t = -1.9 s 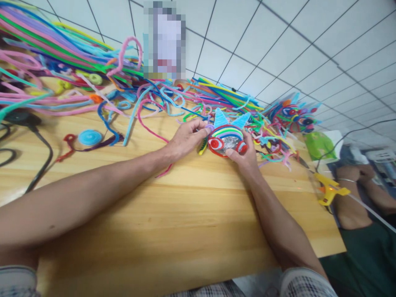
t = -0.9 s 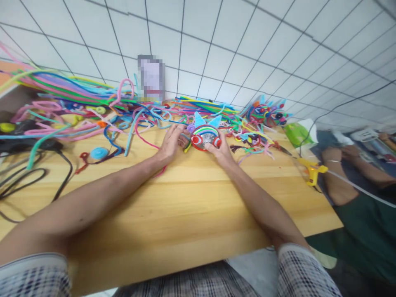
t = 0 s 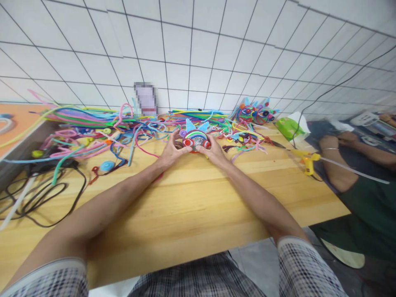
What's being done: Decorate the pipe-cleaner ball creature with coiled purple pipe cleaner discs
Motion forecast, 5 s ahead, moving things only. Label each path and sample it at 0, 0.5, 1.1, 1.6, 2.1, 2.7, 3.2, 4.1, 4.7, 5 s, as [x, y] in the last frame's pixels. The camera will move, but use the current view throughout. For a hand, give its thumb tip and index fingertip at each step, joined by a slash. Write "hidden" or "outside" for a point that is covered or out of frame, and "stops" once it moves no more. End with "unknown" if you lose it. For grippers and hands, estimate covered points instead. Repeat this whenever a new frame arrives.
purple pipe cleaner: [238, 154] [238, 154] [239, 158] [223, 164] [211, 166] [213, 160] [215, 161] [223, 161] [196, 164] [195, 162]
left hand: [192, 147]/[183, 132] [194, 150]/[182, 130] [174, 123]/[169, 120] [210, 170]/[203, 178] [202, 172]/[198, 175] [200, 170]/[196, 175] [201, 171]/[196, 177] [200, 171]/[200, 176] [198, 167]/[197, 170] [197, 167]/[196, 169]
right hand: [195, 146]/[200, 135] [204, 141]/[206, 132] [241, 151]/[240, 149] [222, 159]/[220, 162] [221, 157]/[218, 157] [222, 173]/[221, 171] [242, 162]/[238, 161] [249, 146]/[247, 145] [196, 161]/[197, 163] [199, 160]/[199, 163]

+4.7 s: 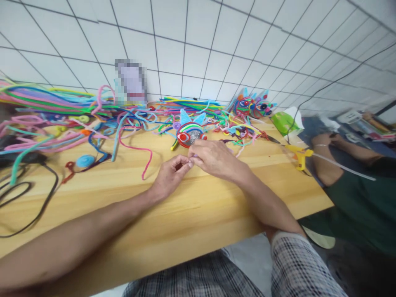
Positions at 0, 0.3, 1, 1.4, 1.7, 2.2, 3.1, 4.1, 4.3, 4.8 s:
purple pipe cleaner: [191, 160] [192, 159] [194, 154] [187, 150] [185, 149] [190, 148] [183, 149] [194, 169] [198, 169] [203, 169]
left hand: [193, 163]/[191, 166] [193, 163]/[191, 165] [187, 160]/[185, 165] [182, 152]/[180, 156] [183, 152]/[181, 156] [186, 152]/[185, 154] [182, 148]/[180, 152] [183, 146]/[179, 150] [183, 143]/[180, 151] [184, 151]/[182, 154]
right hand: [192, 156]/[192, 159] [195, 155]/[194, 158] [194, 154]/[192, 157] [192, 151]/[191, 156] [187, 148]/[188, 154] [198, 148]/[197, 153] [185, 150]/[186, 155] [182, 151]/[187, 155] [183, 151]/[188, 155] [185, 153]/[191, 156]

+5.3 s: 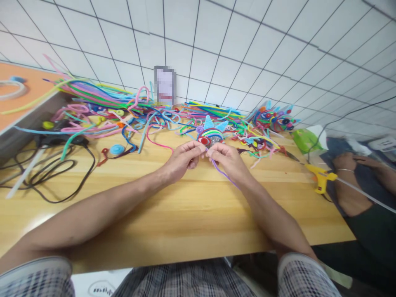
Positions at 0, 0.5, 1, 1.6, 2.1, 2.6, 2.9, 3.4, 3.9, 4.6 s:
purple pipe cleaner: [218, 169] [214, 170] [224, 174] [230, 170] [226, 170] [228, 173] [221, 173] [228, 175] stops
left hand: [207, 148]/[202, 154] [208, 148]/[202, 153] [211, 154]/[205, 155] [227, 136]/[217, 145] [224, 138]/[214, 145] [219, 148]/[211, 149] [220, 139]/[211, 147] [221, 148]/[213, 150] [221, 141]/[214, 146] [221, 147]/[213, 148]
right hand: [207, 153]/[208, 158] [205, 153]/[208, 159] [209, 157]/[212, 162] [219, 144]/[221, 152] [216, 144]/[217, 151] [214, 149]/[217, 156] [214, 143]/[216, 153] [214, 151]/[218, 158] [215, 146]/[214, 153] [214, 147]/[217, 155]

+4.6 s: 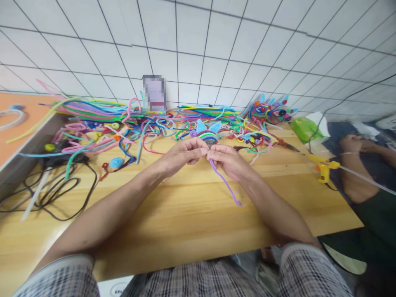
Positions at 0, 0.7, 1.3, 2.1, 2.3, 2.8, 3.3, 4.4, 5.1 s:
purple pipe cleaner: [222, 177] [226, 174] [218, 166] [204, 149] [205, 151] [217, 165] [207, 152] [205, 149] [208, 151]
left hand: [212, 153]/[205, 153] [210, 151]/[205, 153] [207, 143]/[201, 149] [207, 146]/[201, 152] [207, 147]/[203, 150] [209, 147]/[203, 151] [209, 152]/[204, 154] [206, 147]/[202, 152] [205, 149]/[203, 153]
right hand: [205, 153]/[210, 160] [205, 154]/[212, 161] [204, 152]/[207, 150] [202, 151]/[205, 152] [204, 151]/[208, 152] [203, 150]/[206, 153] [207, 152]/[209, 155] [204, 150]/[207, 153] [208, 152]/[210, 155]

